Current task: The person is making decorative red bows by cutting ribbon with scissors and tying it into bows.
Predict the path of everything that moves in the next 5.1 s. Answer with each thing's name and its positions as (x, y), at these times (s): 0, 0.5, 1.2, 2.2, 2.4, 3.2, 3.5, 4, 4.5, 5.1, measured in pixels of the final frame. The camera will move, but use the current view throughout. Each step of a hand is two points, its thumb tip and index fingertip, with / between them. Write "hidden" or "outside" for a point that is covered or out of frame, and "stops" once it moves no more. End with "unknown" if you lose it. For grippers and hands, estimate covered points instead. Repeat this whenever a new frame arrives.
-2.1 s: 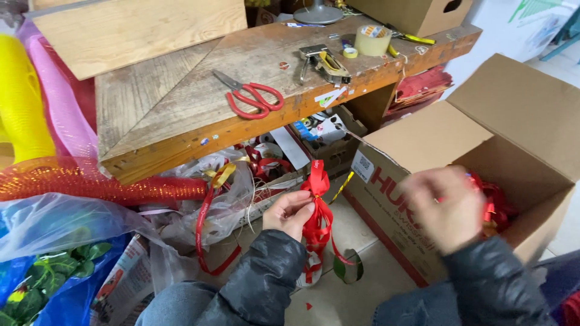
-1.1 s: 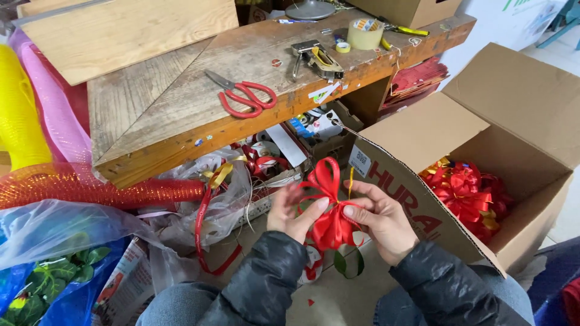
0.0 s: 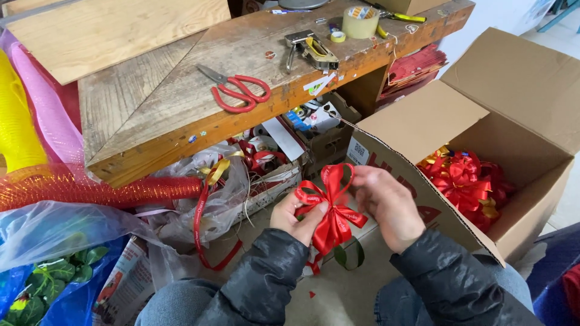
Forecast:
red ribbon bow: (332, 208) (335, 215) (336, 211) (323, 208) (324, 208) (337, 221) (335, 215) (326, 206) (334, 213) (337, 213)
left hand: (330, 205)/(323, 199) (343, 214)/(332, 200) (345, 214)/(333, 196) (356, 222)/(341, 199) (338, 217)/(330, 205) (343, 220)/(337, 210) (331, 210)/(325, 203) (330, 198)/(325, 197) (335, 211)/(325, 204) (335, 208)/(327, 201)
right hand: (368, 175)/(356, 171) (355, 190)/(361, 188) (335, 207)/(346, 164) (336, 218)/(348, 163) (336, 218)/(351, 163) (343, 202)/(343, 198) (350, 195)/(352, 183) (329, 215)/(330, 199) (336, 202)/(336, 202) (340, 198)/(342, 200)

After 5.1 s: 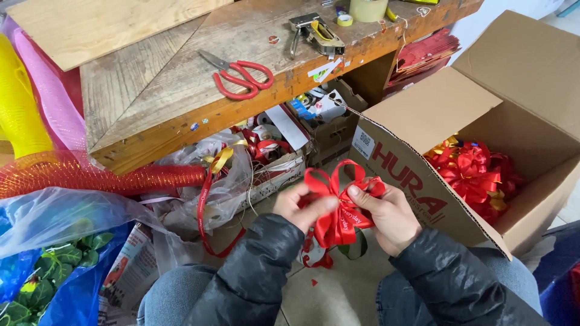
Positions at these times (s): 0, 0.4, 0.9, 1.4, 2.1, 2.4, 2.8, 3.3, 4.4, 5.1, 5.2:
red ribbon bow: (340, 203) (339, 201) (331, 221) (343, 207) (351, 186) (375, 166) (362, 173) (242, 161) (231, 149) (243, 153) (243, 152)
red-handled scissors: (237, 76) (237, 76) (237, 76) (237, 76) (237, 76) (237, 76) (237, 76) (237, 76) (331, 210) (329, 218) (329, 219)
long red printed ribbon strand: (318, 258) (318, 258) (318, 258) (318, 258) (318, 258) (307, 216) (295, 202) (205, 193) (229, 196) (266, 210) (267, 211)
left hand: (338, 197)/(330, 191) (338, 204)/(332, 198) (327, 221)/(322, 217) (337, 208)/(331, 204) (329, 197)/(325, 176) (303, 200)/(308, 184) (288, 207)/(303, 198) (240, 154)/(246, 148) (263, 171)/(252, 135) (286, 180)/(272, 137) (287, 181)/(272, 139)
right hand: (344, 188)/(346, 189) (338, 205)/(342, 192) (335, 220)/(332, 211) (339, 199)/(340, 196) (360, 173)/(359, 171) (389, 156)/(387, 151) (382, 156)/(372, 156) (276, 103)/(278, 98) (342, 222)/(322, 210) (327, 228)/(318, 231) (328, 227)/(319, 230)

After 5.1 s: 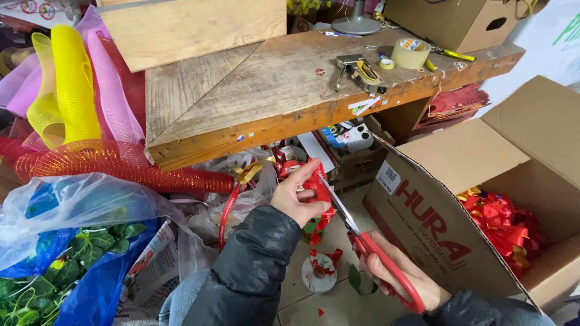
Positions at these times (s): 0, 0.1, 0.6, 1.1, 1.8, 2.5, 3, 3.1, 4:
red ribbon bow: (289, 170) (289, 170) (289, 171) (272, 159) (286, 166) (292, 169) (294, 171) (293, 171) (297, 194)
red-handled scissors: (367, 245) (367, 246) (367, 247) (364, 249) (369, 235) (373, 237) (373, 238) (373, 238) (276, 100)
long red printed ribbon strand: (320, 226) (320, 227) (320, 226) (318, 218) (334, 219) (344, 220) (344, 221) (343, 220) (304, 257)
left hand: (327, 203)/(317, 160) (328, 203)/(318, 161) (326, 204)/(317, 161) (296, 171)/(289, 147) (321, 183)/(309, 153) (330, 190)/(315, 156) (328, 189)/(314, 155) (328, 188)/(313, 155) (243, 160)/(270, 162)
right hand: (367, 255)/(352, 256) (367, 253)/(352, 256) (366, 254)/(359, 262) (384, 253)/(345, 267) (387, 235)/(354, 267) (383, 235)/(359, 260) (379, 238)/(368, 270) (379, 238)/(368, 271) (285, 111)/(289, 99)

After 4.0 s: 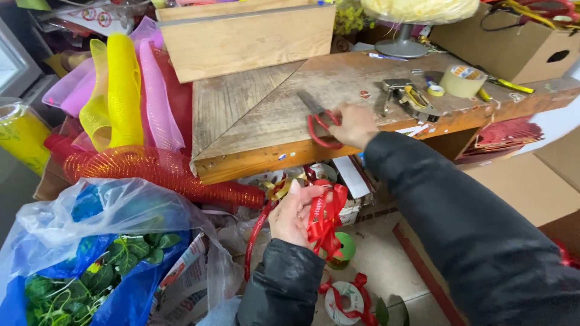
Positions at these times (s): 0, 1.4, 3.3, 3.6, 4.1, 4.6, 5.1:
red ribbon bow: (326, 216) (567, 267) stops
long red printed ribbon strand: (349, 294) (349, 294) hidden hidden (412, 273) (410, 279) (414, 266)
left hand: (294, 186)/(320, 189) (353, 207)/(362, 208) unknown
right hand: (331, 133)/(335, 122) outside unknown

